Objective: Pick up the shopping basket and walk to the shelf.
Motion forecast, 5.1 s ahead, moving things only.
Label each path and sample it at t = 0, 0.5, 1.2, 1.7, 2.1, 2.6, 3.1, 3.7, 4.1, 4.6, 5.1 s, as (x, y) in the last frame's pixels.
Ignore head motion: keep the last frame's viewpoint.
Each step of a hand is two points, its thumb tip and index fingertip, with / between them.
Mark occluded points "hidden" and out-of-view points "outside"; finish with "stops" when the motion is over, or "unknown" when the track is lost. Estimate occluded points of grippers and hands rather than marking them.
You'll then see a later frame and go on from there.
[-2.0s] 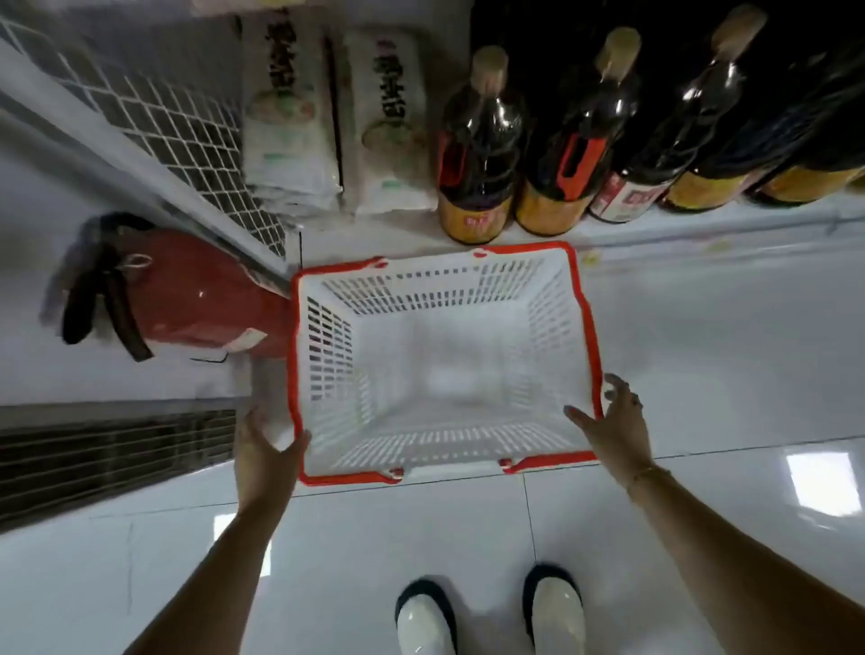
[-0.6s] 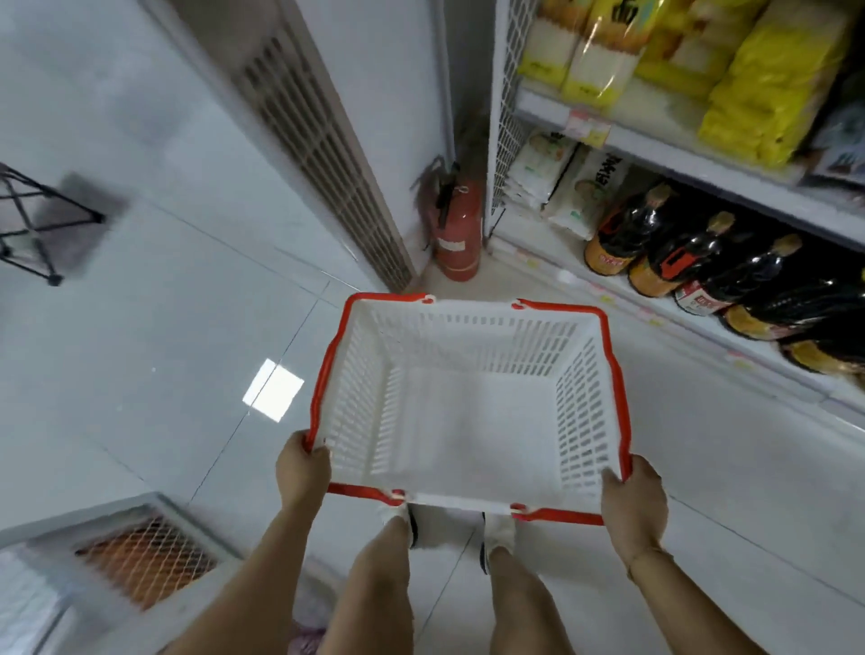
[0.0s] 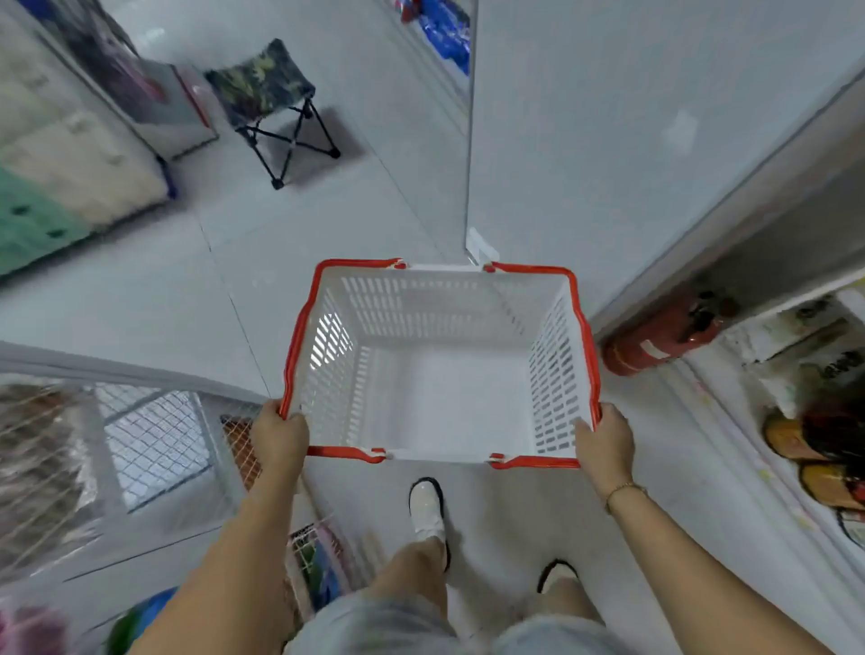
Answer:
white shopping basket with red handles: (442, 367) (329, 220) (267, 85) outside outside outside outside outside outside (380, 62) (397, 106)
left hand: (296, 420)/(294, 408) (194, 294)/(192, 287) (139, 119)/(137, 112) outside outside outside outside outside outside outside (344, 35)/(346, 40)
right hand: (581, 421)/(582, 415) (455, 214)/(457, 215) (367, 66)/(374, 69) outside outside outside outside outside outside (385, 35)/(374, 38) (398, 90)/(394, 101)

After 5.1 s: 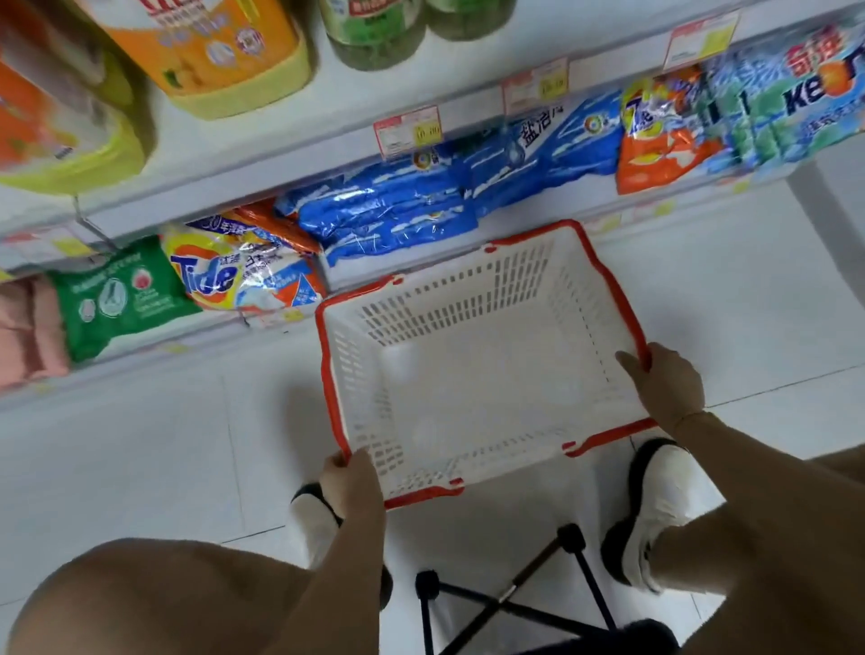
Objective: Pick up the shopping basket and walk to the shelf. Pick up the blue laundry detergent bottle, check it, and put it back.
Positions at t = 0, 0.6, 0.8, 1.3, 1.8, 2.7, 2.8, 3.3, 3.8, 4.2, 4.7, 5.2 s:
white shopping basket with red handles: (484, 365) (467, 359) (474, 370) (507, 297) stops
left hand: (360, 461)/(360, 456) (357, 425)/(339, 426) (362, 378)/(343, 368) (651, 11)/outside outside outside outside outside unknown
right hand: (621, 352)/(641, 369) (596, 362)/(617, 354) (602, 341)/(625, 328) (826, 3)/outside (739, 17)/outside outside outside outside outside unknown

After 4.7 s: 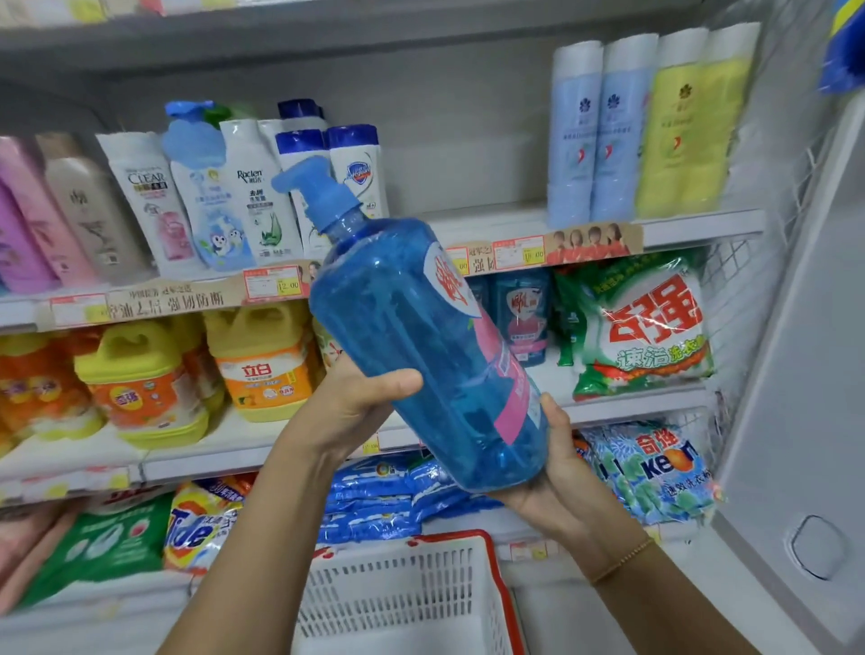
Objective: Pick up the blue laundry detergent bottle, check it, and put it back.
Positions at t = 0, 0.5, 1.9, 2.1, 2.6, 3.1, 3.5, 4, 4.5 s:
blue detergent pump bottle: (430, 351) (441, 355) (487, 413) (480, 430) (460, 452) (514, 444) (539, 393) (516, 403) (507, 356)
left hand: (433, 383)/(443, 331) (471, 356)/(406, 308) (493, 430)/(461, 358) (492, 426)/(470, 389) (449, 398)/(466, 424) (549, 486)/(456, 371) (565, 486)/(470, 360) (541, 468)/(469, 359) (521, 414)/(467, 329)
right hand: (535, 392)/(468, 387) (457, 458)/(508, 361) (489, 452)/(477, 398) (494, 444)/(461, 426) (525, 434)/(478, 448) (543, 421)/(546, 378) (530, 436)/(575, 361) (499, 408)/(538, 347) (562, 394)/(557, 368)

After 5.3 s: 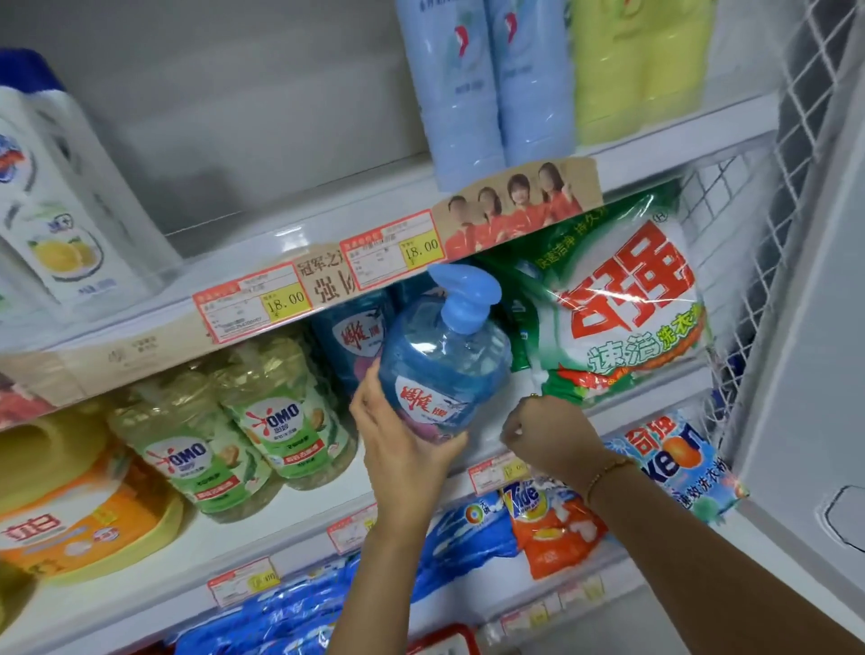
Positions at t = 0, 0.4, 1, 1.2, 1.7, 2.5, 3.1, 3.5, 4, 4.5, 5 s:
blue detergent pump bottle: (439, 365) (485, 364) (376, 371) (368, 367) (352, 376) (317, 408) stops
blue detergent pump bottle: (419, 288) (419, 288) (450, 324) (448, 324) (443, 326) (457, 359) outside outside outside outside outside
left hand: (470, 429)/(380, 358) (470, 425)/(431, 322) (431, 385)/(322, 373) (441, 382)/(327, 381) (424, 402)/(309, 398) (413, 443)/(385, 395) outside/(437, 550) outside/(184, 613) unknown
right hand: (505, 425)/(511, 437) (513, 436)/(512, 416) (461, 362)/(484, 316) (450, 354)/(470, 307) (448, 360)/(477, 313) (471, 381)/(479, 344) outside/(490, 567) outside/(481, 519) outside/(335, 539) outside/(305, 638) outside/(356, 550)

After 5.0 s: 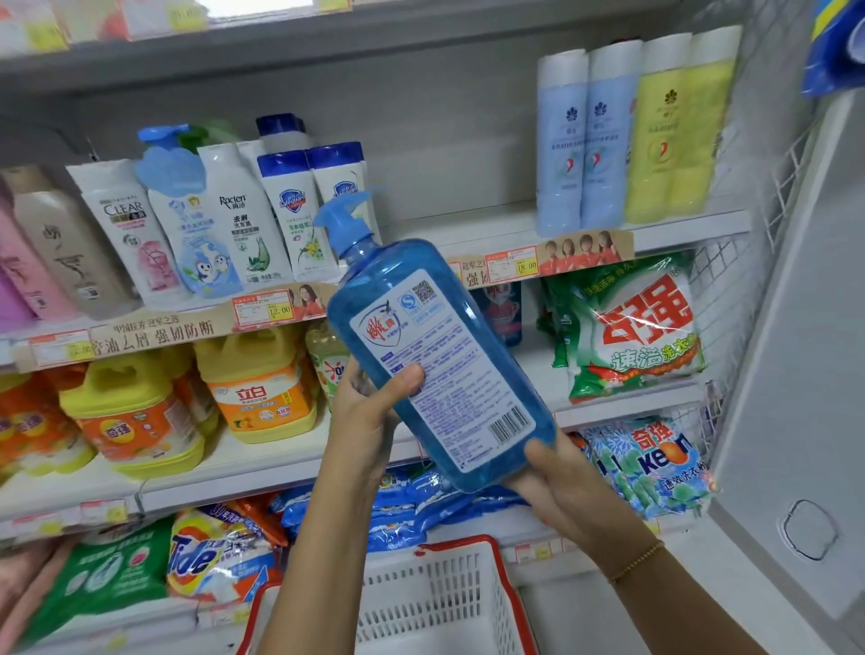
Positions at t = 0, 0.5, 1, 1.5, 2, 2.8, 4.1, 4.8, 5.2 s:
blue detergent pump bottle: (441, 365) (460, 383) (458, 399) (486, 401) (469, 437) (447, 428) (596, 522) (601, 601) (610, 608)
left hand: (433, 382)/(407, 342) (424, 394)/(440, 346) (465, 382)/(416, 353) (475, 411)/(448, 359) (439, 395)/(444, 403) (431, 391)/(439, 404) (597, 557)/(568, 471) (597, 595)/(592, 551) (509, 437)/(513, 430)
right hand: (515, 431)/(497, 385) (550, 411)/(492, 392) (470, 492)/(497, 400) (516, 491)/(498, 431) (531, 459)/(479, 453) (555, 428)/(515, 465) (627, 541)/(627, 468) (604, 619)/(630, 577) (655, 534)/(655, 504)

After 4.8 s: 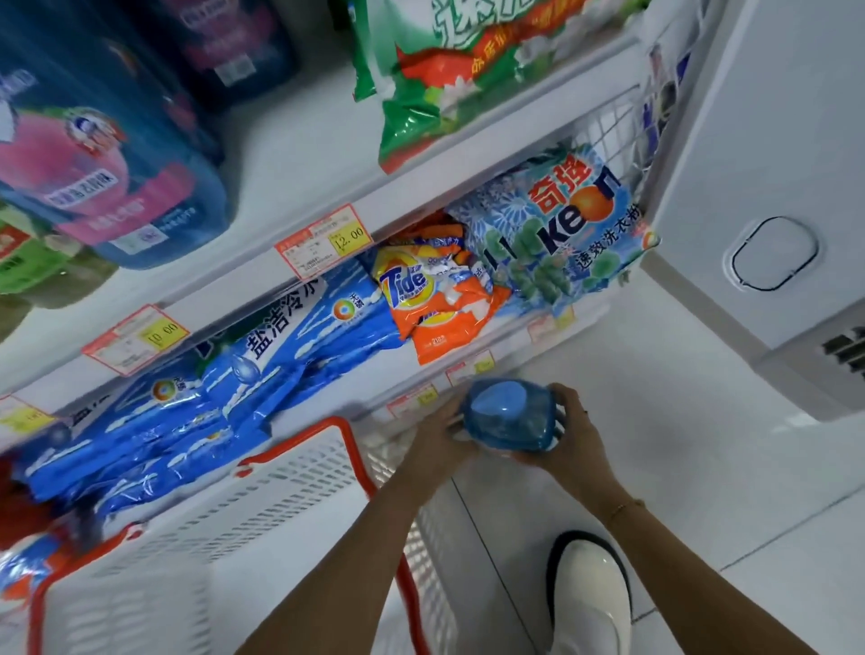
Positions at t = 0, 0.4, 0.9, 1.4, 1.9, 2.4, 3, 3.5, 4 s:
blue detergent pump bottle: (223, 41) (223, 41) (223, 41) (223, 41) outside outside (128, 25) outside hidden
left hand: (491, 449)/(483, 389) (214, 306)/(210, 288) (98, 252)/(54, 165) (97, 257)/(77, 181) (99, 261)/(84, 181) (98, 263)/(86, 183) (119, 270)/(95, 192) unknown
right hand: (508, 456)/(538, 394) (563, 359)/(562, 312) (153, 65)/(210, 1) (225, 48)/outside (190, 57)/outside (175, 88)/(258, 4) (107, 89)/(231, 102) unknown

